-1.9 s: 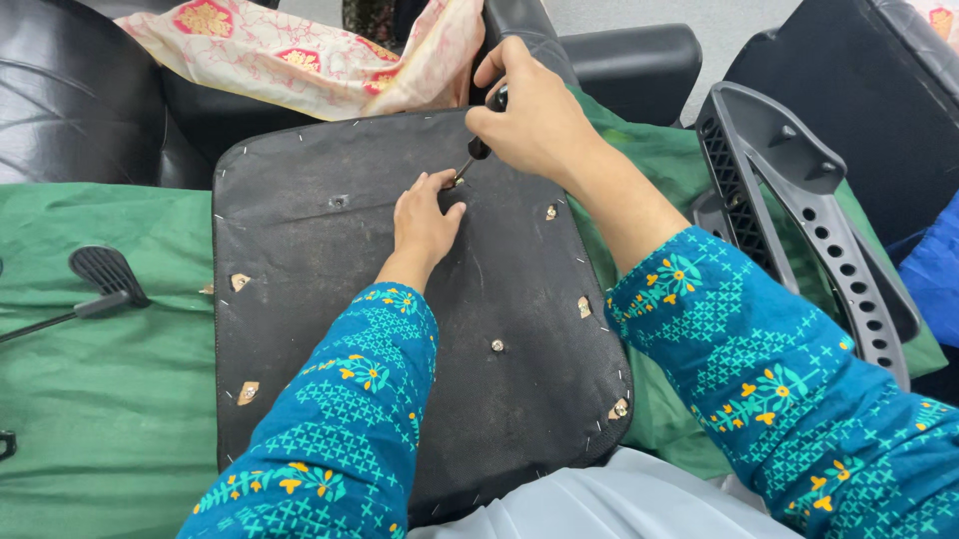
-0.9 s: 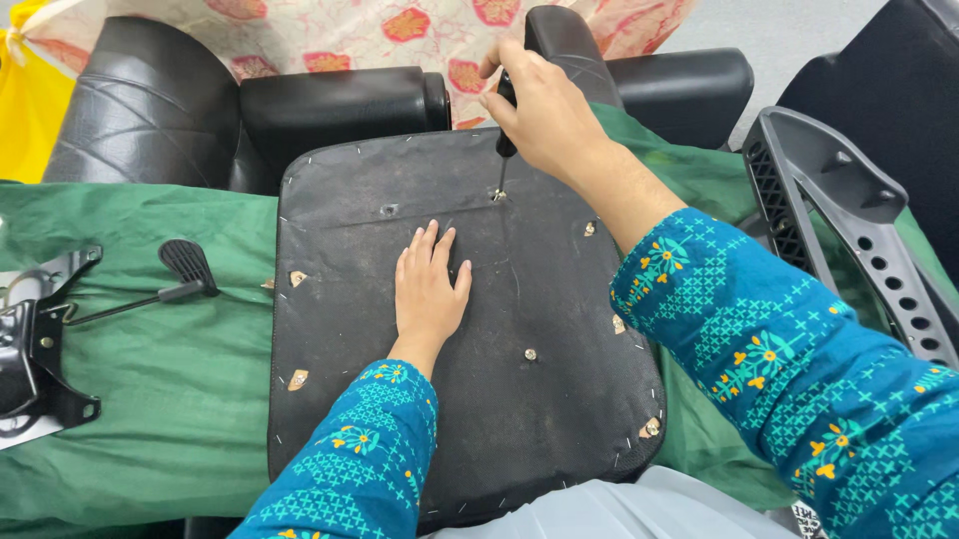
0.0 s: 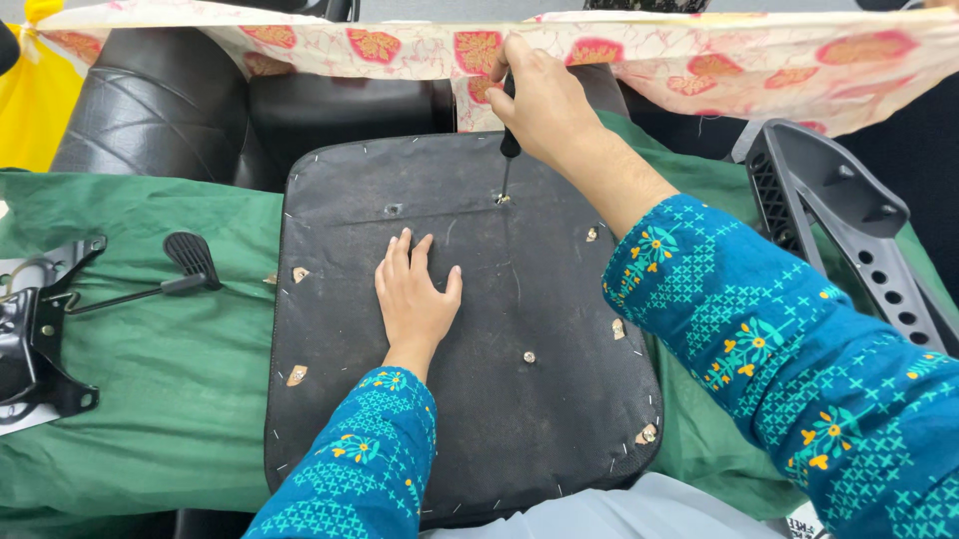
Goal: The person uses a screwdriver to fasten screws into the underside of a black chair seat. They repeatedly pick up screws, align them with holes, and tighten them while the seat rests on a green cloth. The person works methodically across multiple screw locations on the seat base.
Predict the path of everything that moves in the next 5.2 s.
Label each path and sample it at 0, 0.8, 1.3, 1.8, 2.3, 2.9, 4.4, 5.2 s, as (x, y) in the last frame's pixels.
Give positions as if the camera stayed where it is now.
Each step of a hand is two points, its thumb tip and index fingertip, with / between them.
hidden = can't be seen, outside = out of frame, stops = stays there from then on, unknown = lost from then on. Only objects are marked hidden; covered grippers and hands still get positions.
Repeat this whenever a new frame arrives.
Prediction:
black-handled screwdriver: (511, 139) (512, 134) (512, 133) (512, 126) (506, 123) (491, 117) stops
small metal screw: (502, 198) (505, 184) (506, 184) (498, 180) (484, 178) stops
left hand: (455, 269)/(426, 235) (458, 259)/(427, 225) (456, 258)/(428, 224) (467, 217)/(443, 178) (482, 188)/(482, 179) (488, 183)/(485, 175) stops
right hand: (491, 91)/(504, 74) (497, 87)/(511, 71) (496, 85)/(510, 72) (499, 94)/(517, 67) (497, 96)/(515, 58) (477, 75)/(489, 45) (492, 73)/(488, 51) (499, 72)/(487, 42)

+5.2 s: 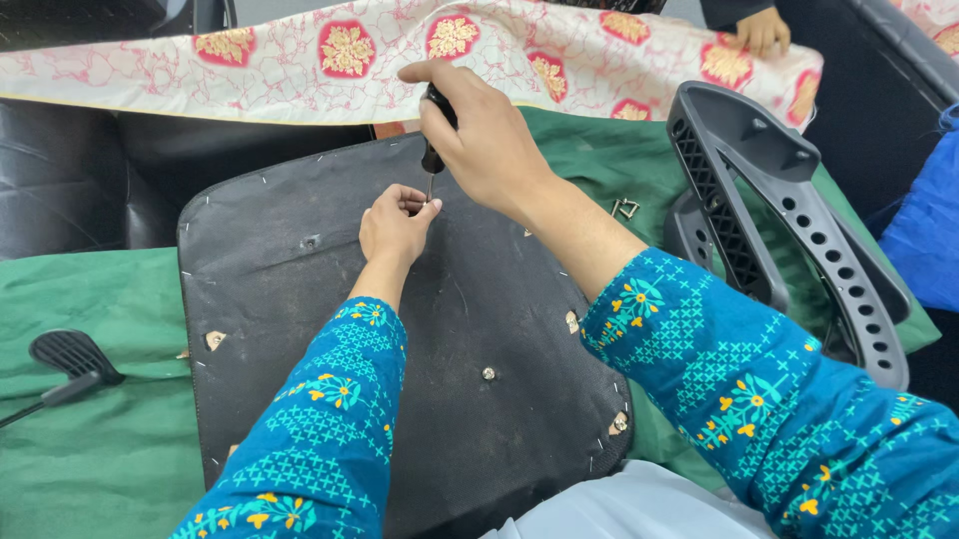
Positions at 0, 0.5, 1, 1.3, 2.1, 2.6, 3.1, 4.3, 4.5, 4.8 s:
black-handled screwdriver: (433, 150) (429, 156) (426, 161) (433, 156) (426, 157) (427, 156) (430, 158) (448, 165) stops
small metal screw: (429, 202) (429, 207) (428, 207) (426, 205) (427, 211) (428, 208) (429, 211) (428, 230) (432, 228) (434, 220)
left hand: (437, 205)/(421, 203) (432, 210)/(425, 209) (431, 211)/(431, 200) (433, 208)/(424, 207) (439, 213)/(423, 205) (432, 214)/(427, 210) (437, 209)/(426, 209) (361, 313)/(310, 284) (367, 318)/(315, 283) (363, 319)/(320, 287)
right hand: (429, 107)/(411, 74) (419, 103)/(400, 71) (418, 98)/(396, 74) (419, 97)/(407, 90) (417, 96)/(404, 72) (416, 99)/(404, 77) (415, 108)/(404, 84) (445, 115)/(450, 101) (433, 108)/(427, 82) (424, 112)/(444, 105)

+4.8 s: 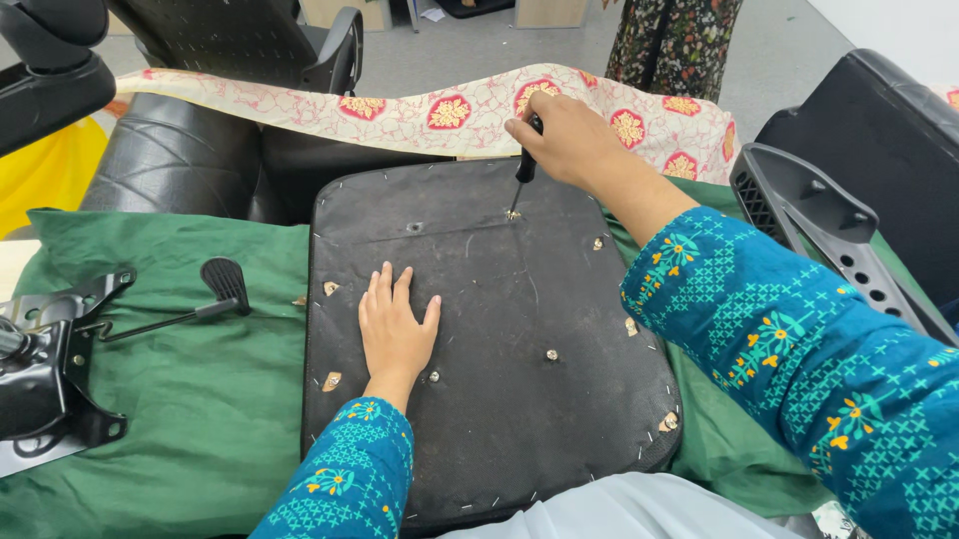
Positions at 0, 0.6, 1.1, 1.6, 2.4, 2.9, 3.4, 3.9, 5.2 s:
left hand: (436, 299)/(404, 268) (427, 300)/(402, 274) (421, 301)/(393, 275) (417, 305)/(389, 280) unknown
right hand: (517, 126)/(532, 124) (541, 122)/(550, 111) (529, 118)/(528, 99) (526, 130)/(529, 114) (528, 135)/(534, 125) (529, 134)/(529, 118) (525, 141)/(526, 122) (529, 143)/(527, 114) (535, 139)/(538, 124)

